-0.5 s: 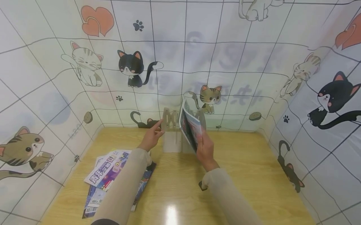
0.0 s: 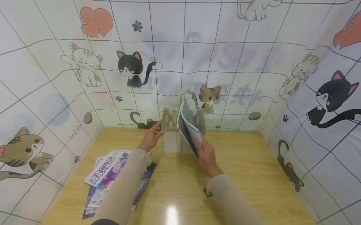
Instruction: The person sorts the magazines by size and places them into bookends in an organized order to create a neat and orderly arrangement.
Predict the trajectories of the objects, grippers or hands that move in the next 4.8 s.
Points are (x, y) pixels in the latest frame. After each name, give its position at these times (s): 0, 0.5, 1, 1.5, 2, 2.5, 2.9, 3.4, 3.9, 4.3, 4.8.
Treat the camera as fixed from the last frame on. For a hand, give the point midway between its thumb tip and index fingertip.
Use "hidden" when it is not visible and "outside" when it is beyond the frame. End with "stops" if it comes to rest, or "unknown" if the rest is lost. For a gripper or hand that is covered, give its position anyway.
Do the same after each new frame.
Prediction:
right hand: (200, 139) (197, 148) (195, 151) (195, 147) (195, 143) (195, 141) (200, 137) (201, 134) (204, 129) (204, 126) (203, 126)

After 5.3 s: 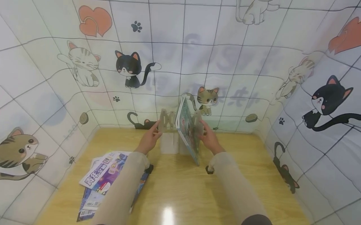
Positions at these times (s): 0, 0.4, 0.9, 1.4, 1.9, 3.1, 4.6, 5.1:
purple illustrated magazine: (114, 174) (114, 174) (114, 174) (114, 174) (118, 174) (121, 174) (124, 174) (126, 175)
left hand: (163, 126) (157, 130) (148, 141) (130, 153) (121, 161) (108, 168) (102, 171) (103, 168)

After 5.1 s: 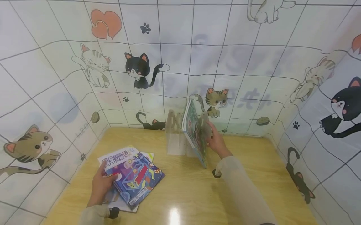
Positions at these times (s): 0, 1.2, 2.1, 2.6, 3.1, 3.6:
purple illustrated magazine: (133, 176) (137, 171) (147, 171) (158, 166) (167, 162) (168, 161)
left hand: (112, 167) (118, 161) (132, 161) (147, 159) (158, 156) (161, 152)

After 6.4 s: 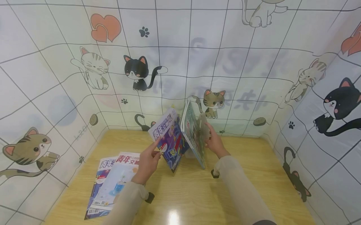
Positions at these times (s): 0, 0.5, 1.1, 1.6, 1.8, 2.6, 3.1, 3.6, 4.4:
purple illustrated magazine: (171, 139) (171, 137) (174, 135) (175, 133) stops
left hand: (162, 145) (165, 142) (170, 139) (172, 137) (172, 138) (175, 138) (177, 141) (175, 146) (164, 145)

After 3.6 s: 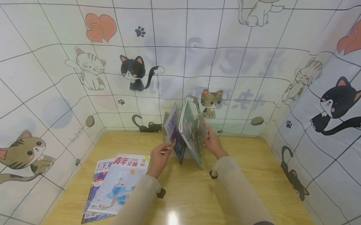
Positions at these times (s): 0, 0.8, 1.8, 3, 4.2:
left hand: (173, 147) (161, 146) (141, 150) (127, 162) (127, 166)

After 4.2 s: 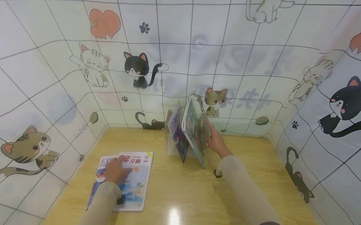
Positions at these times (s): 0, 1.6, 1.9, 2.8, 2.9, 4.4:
white and light blue magazine with red title: (126, 181) (133, 184) (134, 184) (136, 184) (137, 185) (147, 183)
left hand: (130, 163) (125, 165) (125, 164) (125, 165) (126, 165) (137, 161)

